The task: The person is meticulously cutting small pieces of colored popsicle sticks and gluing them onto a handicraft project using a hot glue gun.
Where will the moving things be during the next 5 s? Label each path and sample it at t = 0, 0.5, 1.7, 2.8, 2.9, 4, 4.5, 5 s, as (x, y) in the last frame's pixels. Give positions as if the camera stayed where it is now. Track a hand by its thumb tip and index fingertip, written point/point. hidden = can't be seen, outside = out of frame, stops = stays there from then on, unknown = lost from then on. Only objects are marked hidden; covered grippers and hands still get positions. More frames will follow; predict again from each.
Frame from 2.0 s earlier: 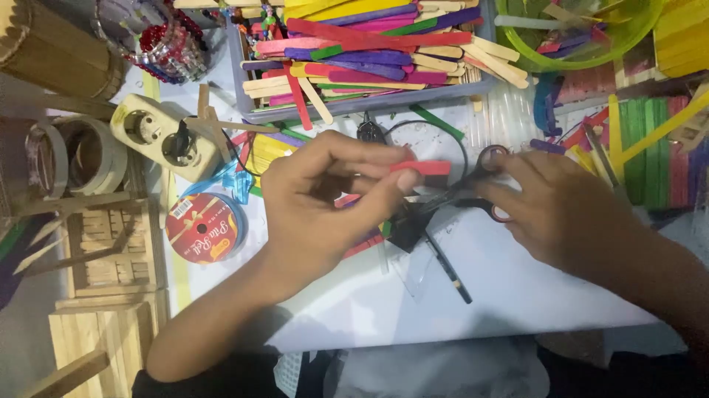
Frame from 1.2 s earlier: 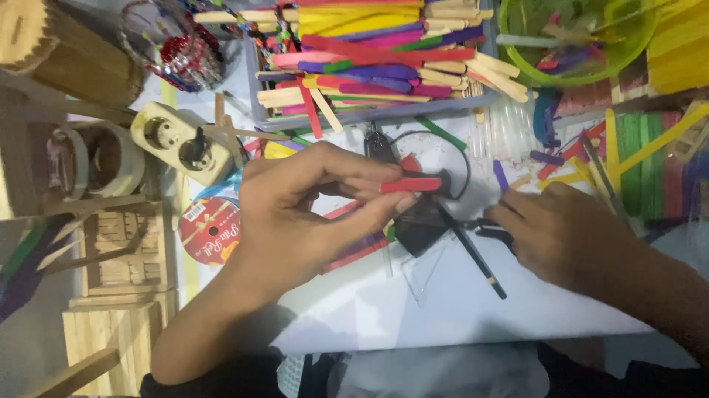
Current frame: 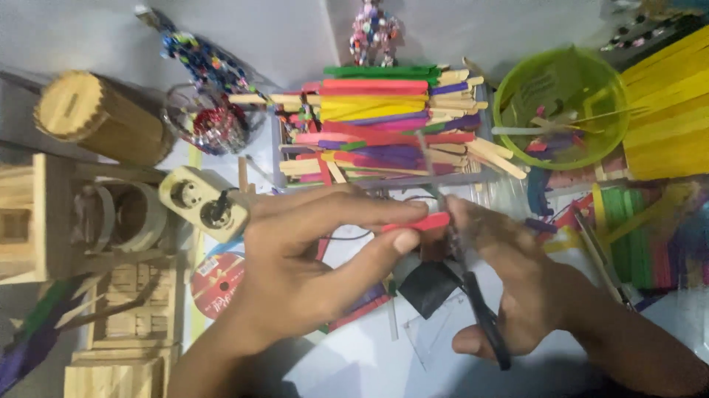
black-handled scissors: (460, 256) (458, 245) (451, 221) stops
red popsicle stick: (418, 223) (424, 201) (431, 186) stops
left hand: (412, 232)/(414, 210) (419, 214)/(425, 189) (420, 195)/(426, 176) stops
right hand: (464, 345)/(461, 216) (462, 330)/(428, 225) (458, 288)/(422, 218) (458, 288)/(418, 204) (460, 290)/(420, 209) (457, 282)/(419, 216) (455, 287)/(423, 219) (452, 289)/(421, 213)

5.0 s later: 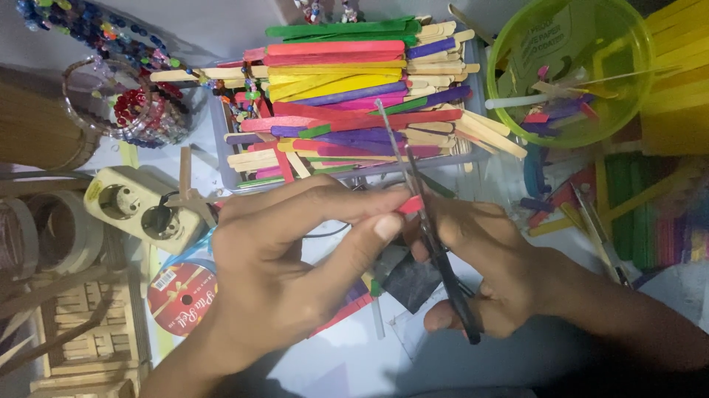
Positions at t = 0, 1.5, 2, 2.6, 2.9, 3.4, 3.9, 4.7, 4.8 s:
black-handled scissors: (429, 230) (429, 232) (430, 229) (428, 221) (536, 100) (584, 87) (473, 218) (433, 235) (434, 232)
left hand: (390, 219)/(397, 193) (393, 229)/(401, 207) (395, 230)/(403, 208) (393, 228)/(402, 206) (398, 226)/(410, 203) (393, 214)/(409, 179) (385, 225)/(378, 191) (396, 229)/(389, 192) (396, 229)/(390, 192)
right hand: (434, 322)/(397, 221) (432, 328)/(442, 199) (429, 320)/(443, 203) (416, 312)/(437, 197) (495, 171)/(543, 32) (555, 154)/(589, 45) (479, 320)/(478, 189) (450, 332)/(450, 159) (455, 327)/(446, 166)

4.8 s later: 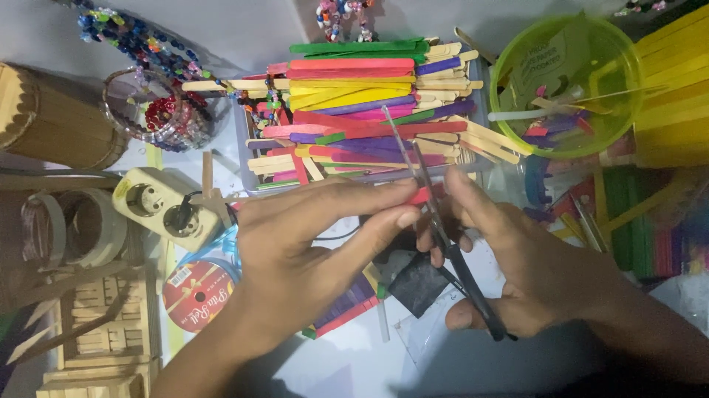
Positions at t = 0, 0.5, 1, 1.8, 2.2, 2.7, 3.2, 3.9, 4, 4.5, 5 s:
left hand: (408, 219)/(404, 184) (410, 217)/(407, 185) (407, 213)/(408, 183) (405, 214)/(406, 186) (404, 215)/(405, 186) (405, 206)/(413, 202) (401, 203)/(408, 202) (403, 206)/(412, 209) (403, 207)/(413, 213) (402, 203)/(409, 214) (405, 214)/(410, 217)
right hand: (460, 319)/(453, 170) (454, 317)/(453, 175) (450, 319)/(452, 174) (436, 315)/(452, 179) (440, 314)/(455, 182) (442, 313)/(449, 179) (445, 313)/(450, 179) (435, 311)/(447, 180) (435, 313)/(445, 179) (432, 309)/(444, 181) (434, 318)/(449, 180)

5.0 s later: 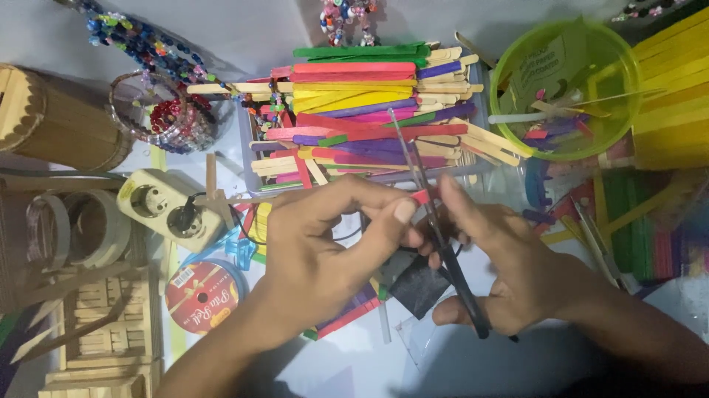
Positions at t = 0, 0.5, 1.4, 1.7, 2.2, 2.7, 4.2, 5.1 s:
black-handled scissors: (438, 229) (436, 227) (438, 228) (439, 234) (438, 230) (441, 235) (455, 228) (489, 191)
red popsicle stick: (418, 199) (420, 202) (423, 208) (423, 211) (425, 210) (426, 218) (423, 206) (416, 206)
small red stick offcut: hidden hidden hidden hidden hidden hidden (429, 215) (419, 268)
left hand: (408, 213)/(413, 216) (410, 212)/(413, 223) (412, 220)/(418, 226) (415, 221)/(412, 233) (413, 220)/(413, 231) (415, 227)/(415, 238) (423, 220)/(428, 223) (423, 252)/(430, 257)
right hand: (437, 318)/(451, 182) (430, 312)/(448, 187) (432, 309)/(456, 191) (445, 321)/(467, 187) (433, 315)/(458, 190) (444, 322)/(463, 198) (492, 326)/(434, 194) (510, 298)/(483, 162)

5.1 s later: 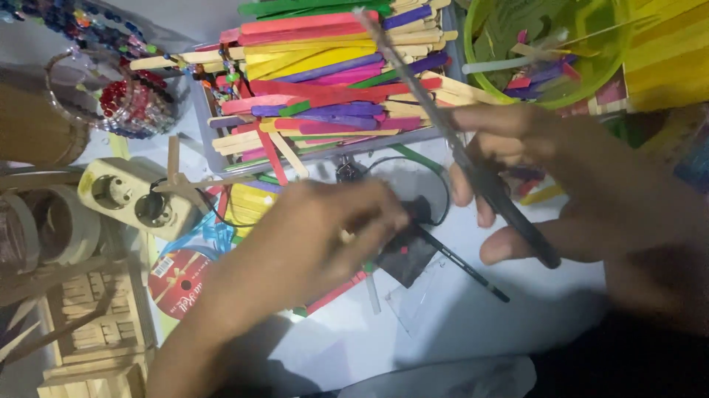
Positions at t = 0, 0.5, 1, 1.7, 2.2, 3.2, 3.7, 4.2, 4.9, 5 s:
black-handled scissors: (460, 149) (427, 203) (414, 196) (410, 203) (409, 205) (407, 211) (407, 204) (410, 198) stops
small red stick offcut: (398, 235) (400, 254) stops
left hand: (393, 222)/(400, 227) (332, 187)/(340, 179) (349, 192)/(356, 184) (352, 181)/(350, 202) (351, 187)/(345, 210) (350, 190)/(354, 204) (346, 186)/(346, 203) stops
right hand: (488, 262)/(450, 117) (446, 296)/(429, 174) (437, 295)/(421, 173) (432, 308)/(408, 172) (431, 308)/(412, 186) (428, 318)/(388, 181) (425, 307)/(396, 182) (421, 307)/(379, 193) (420, 292)/(406, 167) (419, 290)/(419, 184)

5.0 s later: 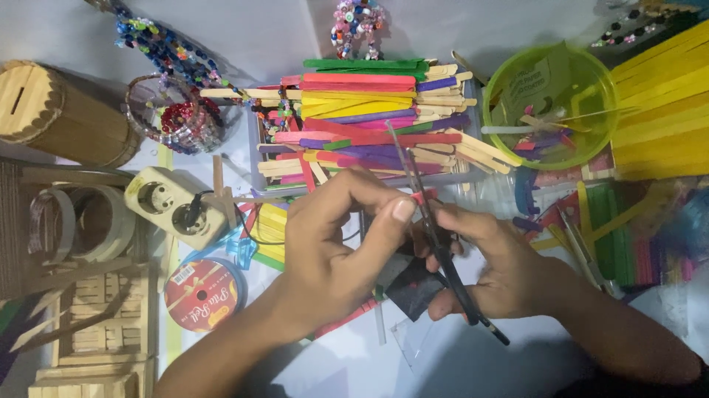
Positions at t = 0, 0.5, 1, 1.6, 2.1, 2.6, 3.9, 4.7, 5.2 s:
black-handled scissors: (430, 227) (434, 233) (432, 229) (437, 234) (435, 231) (433, 232) (461, 295) (500, 260) (503, 254)
red popsicle stick: (419, 198) (421, 205) (421, 205) (427, 208) (426, 208) (427, 213) (378, 203) hidden hidden
left hand: (405, 205)/(395, 220) (413, 211)/(399, 227) (410, 210)/(396, 229) (417, 213)/(399, 234) (416, 214)/(400, 233) (419, 217)/(403, 236) (369, 207)/(358, 206) (426, 295)/(408, 306) (389, 282)/(396, 295)
right hand: (434, 316)/(446, 217) (444, 322)/(449, 187) (435, 315)/(448, 192) (443, 327)/(457, 198) (435, 319)/(452, 197) (436, 321)/(456, 203) (478, 335)/(433, 273) (533, 299)/(505, 263) (444, 294)/(452, 282)

